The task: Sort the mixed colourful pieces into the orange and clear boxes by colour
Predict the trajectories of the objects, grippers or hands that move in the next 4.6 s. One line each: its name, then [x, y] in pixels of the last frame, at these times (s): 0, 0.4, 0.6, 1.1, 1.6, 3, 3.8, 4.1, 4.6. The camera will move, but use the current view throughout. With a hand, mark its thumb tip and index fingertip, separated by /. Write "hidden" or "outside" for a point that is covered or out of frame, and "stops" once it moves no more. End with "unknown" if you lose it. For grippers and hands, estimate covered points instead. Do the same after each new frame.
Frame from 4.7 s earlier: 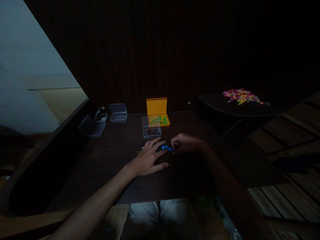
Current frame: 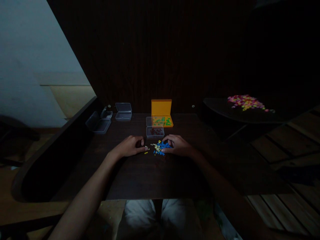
left hand: [149, 149]/[143, 147] [145, 152]/[137, 151] [143, 156]/[137, 155] [153, 161]/[143, 154] [151, 153]/[146, 151] [157, 153]/[153, 142] [158, 160]/[158, 153] [157, 173]/[161, 158] [159, 166]/[162, 160]
right hand: [162, 151]/[162, 143] [162, 154]/[162, 143] [162, 152]/[163, 143] [158, 149]/[160, 143] [168, 144]/[164, 140] [164, 145]/[161, 138] [169, 161]/[166, 150] [168, 165]/[162, 152] [172, 161]/[166, 160]

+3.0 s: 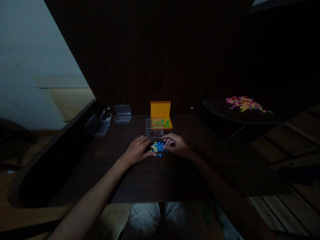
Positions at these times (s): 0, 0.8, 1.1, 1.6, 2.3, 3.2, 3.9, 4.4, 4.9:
left hand: [156, 155]/[153, 143] [158, 162]/[158, 155] [157, 175]/[160, 160] [159, 168]/[162, 162] [162, 165]/[164, 163] [161, 162]/[162, 163] [161, 162]/[164, 160] [162, 167]/[164, 157] [161, 167]/[161, 161]
right hand: [164, 147]/[161, 140] [169, 163]/[165, 152] [168, 167]/[162, 154] [171, 163]/[166, 162] [174, 162]/[170, 162] [172, 159]/[168, 160] [172, 160]/[170, 160] [174, 150]/[173, 150] [160, 132]/[160, 131]

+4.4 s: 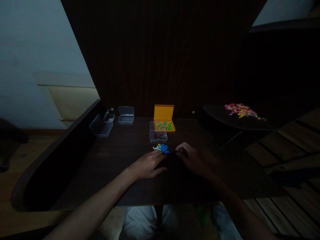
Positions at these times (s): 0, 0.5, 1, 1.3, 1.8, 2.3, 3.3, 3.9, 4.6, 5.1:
left hand: [167, 170]/[168, 160] [165, 169]/[165, 163] [163, 165]/[164, 165] [162, 163]/[161, 164] [159, 166]/[160, 161] [160, 165]/[161, 163] [166, 166]/[164, 167] [166, 166]/[164, 168] [160, 163]/[162, 165] [160, 164]/[162, 165]
right hand: [178, 153]/[177, 153] [163, 135]/[163, 134] [162, 134]/[160, 135] [169, 138]/[166, 139] [178, 167]/[172, 162] [166, 170]/[161, 164] [170, 164]/[166, 168] [171, 163]/[167, 168] [169, 165]/[165, 165] [167, 164]/[162, 168]

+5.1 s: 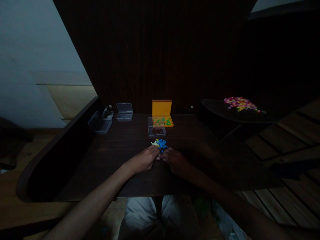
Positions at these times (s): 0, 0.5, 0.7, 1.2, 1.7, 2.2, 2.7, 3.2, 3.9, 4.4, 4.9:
left hand: [158, 158]/[160, 159] [161, 160]/[162, 160] [163, 167]/[163, 161] [160, 160]/[161, 162] [158, 160]/[160, 158] [151, 158]/[159, 160] [155, 157]/[158, 159] [154, 157]/[156, 160] [148, 157]/[158, 158] stops
right hand: [165, 158]/[160, 162] [168, 157]/[166, 160] [169, 159]/[166, 159] [175, 163]/[169, 155] [169, 159]/[163, 158] [168, 159]/[162, 163] [171, 159]/[165, 162] [172, 157]/[167, 160] [170, 149]/[166, 153] [155, 131]/[152, 134] [161, 127]/[155, 128]

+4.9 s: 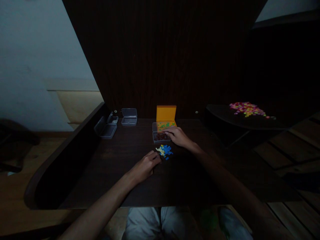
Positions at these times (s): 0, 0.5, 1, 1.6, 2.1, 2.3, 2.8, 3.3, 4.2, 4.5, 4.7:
clear box with brown pieces: [162, 136] [162, 136] [162, 136] [162, 136] [162, 136] [162, 136] [162, 136] [162, 136] [157, 136] [151, 134] [148, 132]
left hand: [151, 163]/[161, 166] [151, 164]/[162, 165] [151, 162]/[161, 163] [154, 144]/[157, 146] [157, 133]/[159, 134] [156, 133]/[159, 133] [155, 134]/[158, 132] [155, 133]/[156, 131] [154, 143]/[147, 123] [151, 142]/[142, 121] [146, 139]/[139, 121]
right hand: [165, 133]/[160, 133] [165, 141]/[161, 133] [165, 143]/[163, 135] [164, 143]/[162, 136] [169, 136]/[167, 137] [169, 136]/[167, 137] [170, 136]/[168, 138] [170, 137]/[168, 139] [171, 141]/[163, 138] stops

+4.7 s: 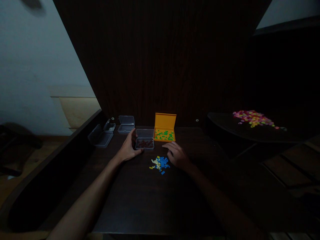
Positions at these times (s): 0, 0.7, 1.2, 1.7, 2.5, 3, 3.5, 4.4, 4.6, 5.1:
clear box with brown pieces: [145, 141] [141, 133] [143, 133] [144, 130] stops
empty clear hinged box: [126, 125] [126, 125] [126, 125] [126, 125] [126, 125] [126, 125] [127, 126] [143, 134] [155, 138] [159, 142]
left hand: [142, 149]/[135, 129] [143, 142]/[132, 132] [140, 143]/[136, 137] [146, 138]/[141, 135] [142, 139]/[143, 134] [143, 140]/[142, 137] [128, 136]/[129, 128] [140, 151]/[151, 144] [151, 152]/[161, 147] [157, 151]/[158, 146]
right hand: [169, 152]/[161, 148] [169, 148]/[164, 141] [170, 147]/[167, 141] [170, 148]/[166, 142] [170, 148]/[166, 142] [170, 148]/[165, 142] [169, 148]/[165, 143] [169, 147]/[165, 143] [168, 147]/[164, 142] [167, 145]/[165, 143]

